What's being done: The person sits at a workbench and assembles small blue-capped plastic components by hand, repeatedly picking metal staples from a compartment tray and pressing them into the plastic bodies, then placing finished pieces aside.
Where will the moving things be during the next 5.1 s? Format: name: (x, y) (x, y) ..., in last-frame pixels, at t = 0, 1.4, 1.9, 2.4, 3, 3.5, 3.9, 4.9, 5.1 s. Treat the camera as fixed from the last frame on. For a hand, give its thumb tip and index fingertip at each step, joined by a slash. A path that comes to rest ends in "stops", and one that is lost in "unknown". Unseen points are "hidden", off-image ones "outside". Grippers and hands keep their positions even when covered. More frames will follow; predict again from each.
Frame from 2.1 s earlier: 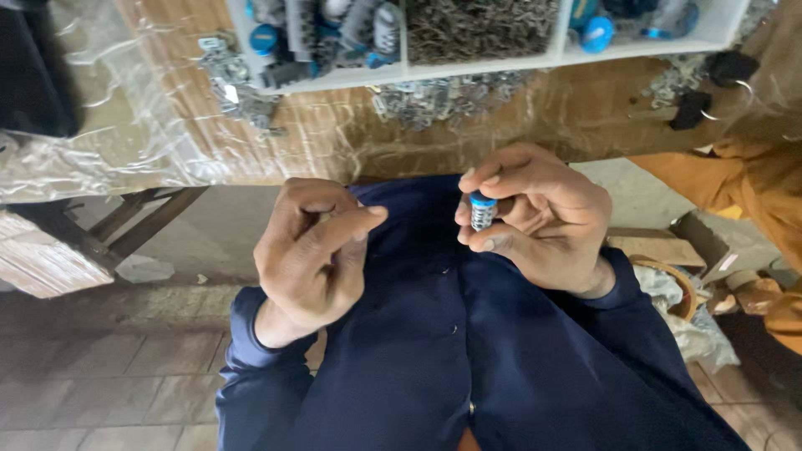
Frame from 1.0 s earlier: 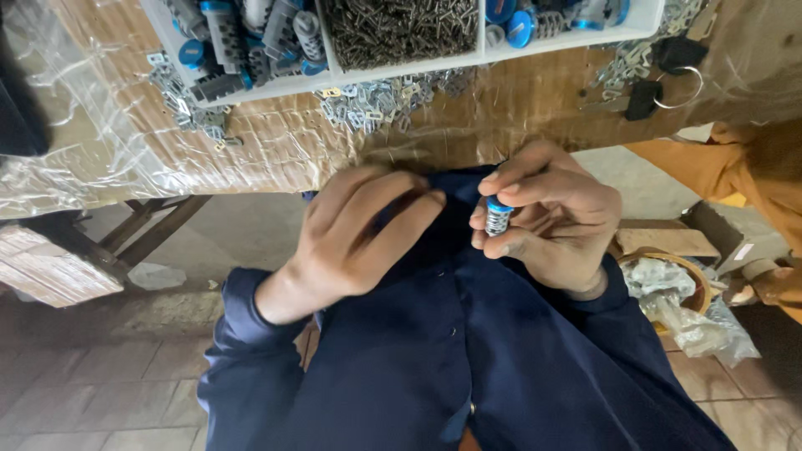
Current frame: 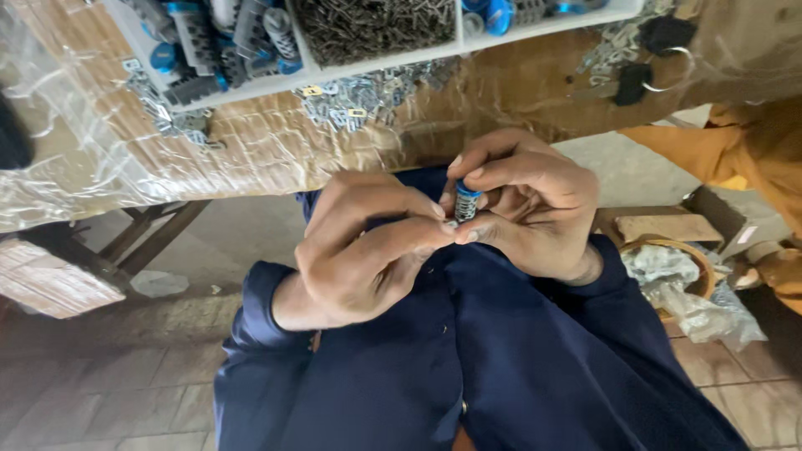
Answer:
blue-capped grey lock cylinder: (466, 202) (439, 212) (467, 218) (560, 213) (448, 210) (458, 235) (468, 241) hidden hidden
metal key tool: hidden hidden hidden hidden (392, 224) (440, 257) (436, 268) hidden hidden
left hand: (441, 234)/(434, 230) (419, 219)/(417, 224) (470, 223)/(462, 235) (556, 247)/(577, 173) (436, 242)/(400, 219) (425, 271)/(410, 262) (436, 257)/(442, 248) outside outside
right hand: (466, 228)/(471, 177) (441, 238)/(443, 186) (470, 252)/(478, 197) (570, 236)/(565, 191) (475, 201)/(471, 177) (470, 232)/(484, 204) (482, 235)/(492, 209) outside outside

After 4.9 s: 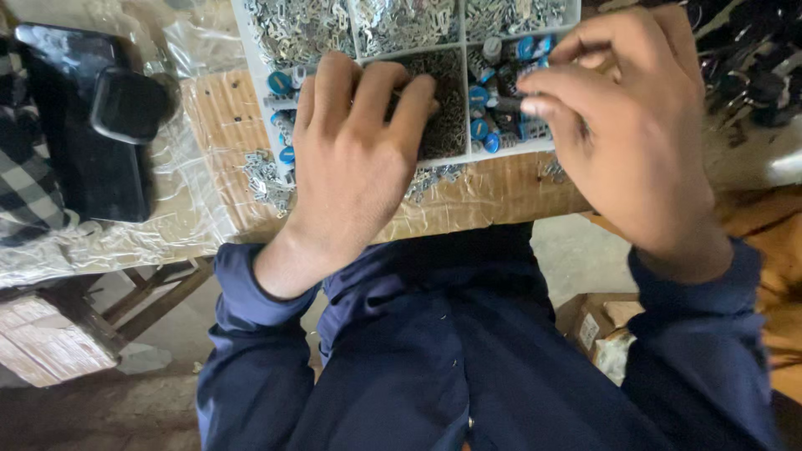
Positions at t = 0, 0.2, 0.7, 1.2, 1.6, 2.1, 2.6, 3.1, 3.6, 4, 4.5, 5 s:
blue-capped grey lock cylinder: (506, 104) (509, 64) (471, 89) (461, 112) (458, 121) (457, 116) (449, 119) (447, 132) (469, 88) (461, 113) (474, 88) (463, 113)
left hand: (407, 114)/(407, 93) (413, 109)/(414, 90) (434, 110)/(427, 99) (441, 118)/(426, 101) (438, 124)/(424, 112) (431, 128)/(399, 124) (445, 126)/(421, 127) (440, 140)/(406, 127) (427, 111)/(420, 93) (446, 134)/(422, 115) (426, 113)/(419, 95) (437, 123)/(411, 113)
right hand: (537, 99)/(537, 90) (502, 80)/(516, 59) (460, 121)/(483, 53) (457, 139)/(474, 89) (449, 149)/(467, 108) (455, 139)/(468, 90) (459, 125)/(457, 110) (448, 139)/(457, 128) (473, 115)/(486, 57) (459, 141)/(480, 87) (469, 118)/(489, 65) (461, 142)/(481, 85)

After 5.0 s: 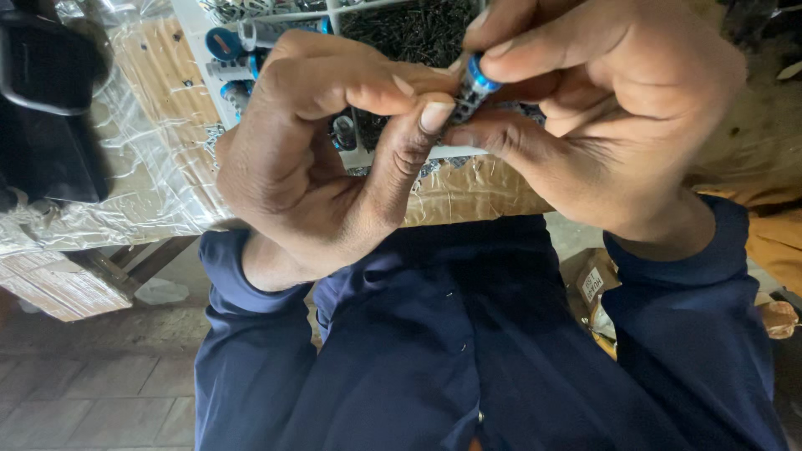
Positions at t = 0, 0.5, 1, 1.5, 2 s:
blue-capped grey lock cylinder: (472, 88) (469, 88) (458, 92) (488, 48) (474, 80)
left hand: (435, 107)/(398, 96) (443, 108)/(397, 106) (449, 96)/(413, 81) (431, 83)/(425, 54) (449, 93)/(429, 77)
right hand: (469, 124)/(501, 50) (466, 109)/(494, 57) (463, 112)/(472, 67) (472, 97)/outside (485, 106)/(501, 38)

